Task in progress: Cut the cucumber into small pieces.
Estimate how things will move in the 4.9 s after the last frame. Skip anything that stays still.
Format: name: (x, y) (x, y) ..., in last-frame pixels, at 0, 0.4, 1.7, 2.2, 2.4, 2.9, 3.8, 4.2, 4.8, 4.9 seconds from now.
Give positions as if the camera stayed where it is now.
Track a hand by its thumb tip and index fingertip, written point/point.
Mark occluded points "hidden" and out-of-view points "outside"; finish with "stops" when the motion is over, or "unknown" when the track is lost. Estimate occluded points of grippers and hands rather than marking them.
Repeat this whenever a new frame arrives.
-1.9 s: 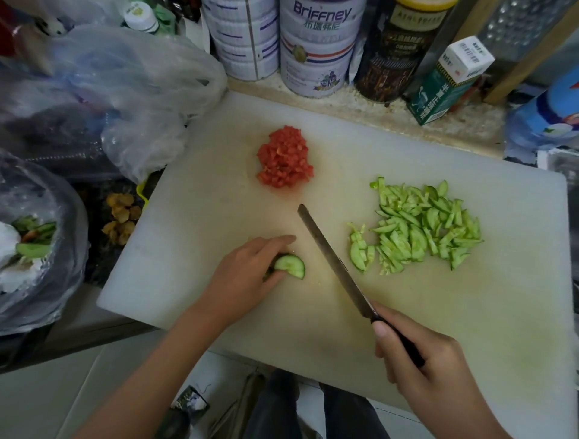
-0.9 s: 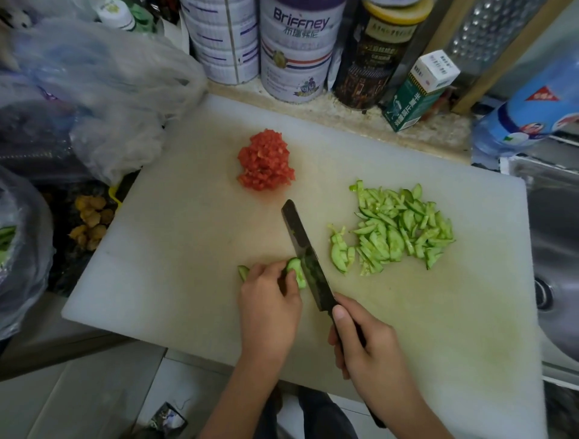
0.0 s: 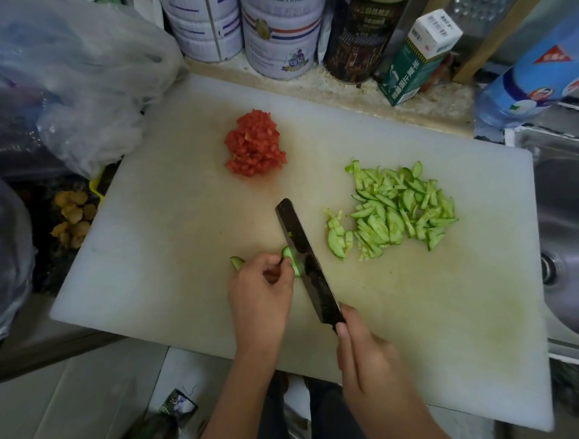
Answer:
black-handled kitchen knife: (327, 307) (311, 268) (325, 294) (301, 267) (331, 266) (314, 289) (299, 260) (276, 285) (253, 300) (254, 306)
cucumber chunk: (289, 262) (287, 262) (289, 262) (279, 267) (276, 267) (281, 270) (272, 271) hidden hidden hidden
cucumber chunk: (238, 263) (238, 263) (238, 263) (238, 263) (238, 263) (238, 263) (238, 263) (234, 268) (241, 282) (242, 283)
left hand: (288, 258)/(291, 259) (285, 260)/(287, 261) (285, 262)/(289, 264) (273, 267)/(275, 261) (268, 267)/(269, 257) (262, 275)/(250, 257) (268, 273)/(269, 273) (231, 266)/(229, 253) (235, 282)/(234, 270) (234, 286)/(234, 275)
right hand: (336, 323)/(320, 307) (325, 282)/(312, 274) (336, 305)/(321, 302) (311, 276)/(305, 283) (349, 281)/(328, 286) (333, 305)/(311, 306) (313, 270)/(301, 274) (289, 297)/(274, 302) (260, 312)/(260, 305) (255, 316)/(260, 308)

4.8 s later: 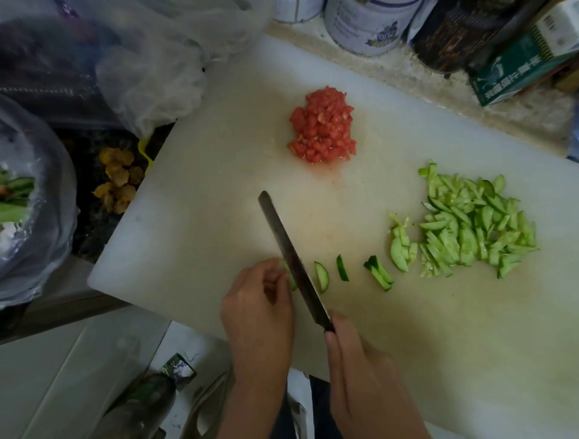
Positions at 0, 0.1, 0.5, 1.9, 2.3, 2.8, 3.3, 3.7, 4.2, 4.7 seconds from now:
black-handled kitchen knife: (316, 308) (315, 314) (312, 282) (317, 302) (422, 306) (515, 320) (573, 316) (471, 349) (529, 307) outside
cucumber chunk: (290, 279) (291, 280) (288, 254) (292, 274) (328, 254) (385, 247) hidden hidden hidden hidden
pile of cucumber slices: (472, 223) (472, 223) (472, 223) (472, 223) (472, 223) (472, 223) (472, 223) (472, 223) (491, 227) (499, 210)
left hand: (283, 278)/(285, 265) (281, 282)/(285, 271) (288, 280)/(279, 249) (277, 275)/(283, 274) (321, 275)/(328, 257) (365, 254)/(348, 214) (386, 254)/(394, 228) (314, 271)/(314, 249) (363, 260)/(363, 234) (567, 273)/(536, 254)
right hand: (328, 326)/(319, 313) (322, 329)/(317, 315) (322, 299)/(313, 303) (319, 323)/(317, 313) (452, 338)/(418, 331) (549, 349)/(514, 352) outside/(564, 329) (515, 377)/(448, 342) (560, 328)/(525, 328) outside

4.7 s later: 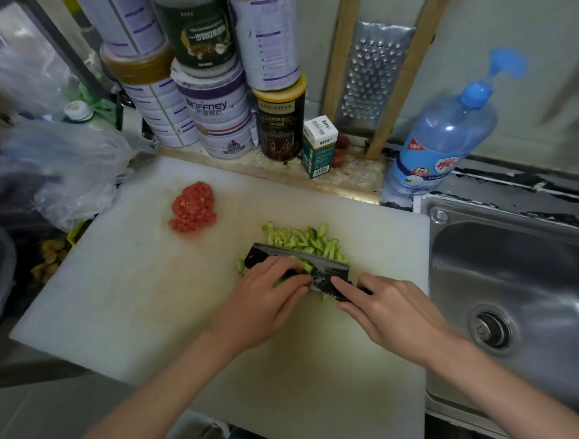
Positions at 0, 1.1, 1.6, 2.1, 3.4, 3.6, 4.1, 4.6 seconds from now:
black-handled kitchen knife: (329, 277) (343, 266) (351, 269) (331, 289) (234, 353) (248, 354) (243, 330) (237, 323)
pile of cucumber slices: (302, 248) (307, 259) (304, 259) (292, 262) stops
left hand: (304, 284)/(304, 275) (282, 248)/(269, 236) (278, 232)/(272, 219) (277, 244)/(275, 213) (138, 311)/(150, 292) (149, 322)/(165, 304) (159, 317)/(173, 294) (176, 322)/(187, 308)
right hand: (344, 301)/(338, 281) (351, 283)/(344, 266) (360, 281)/(346, 270) (354, 298)/(335, 292) (236, 386)/(240, 356) (251, 391)/(253, 358) (256, 350)/(252, 329) (243, 339)/(245, 315)

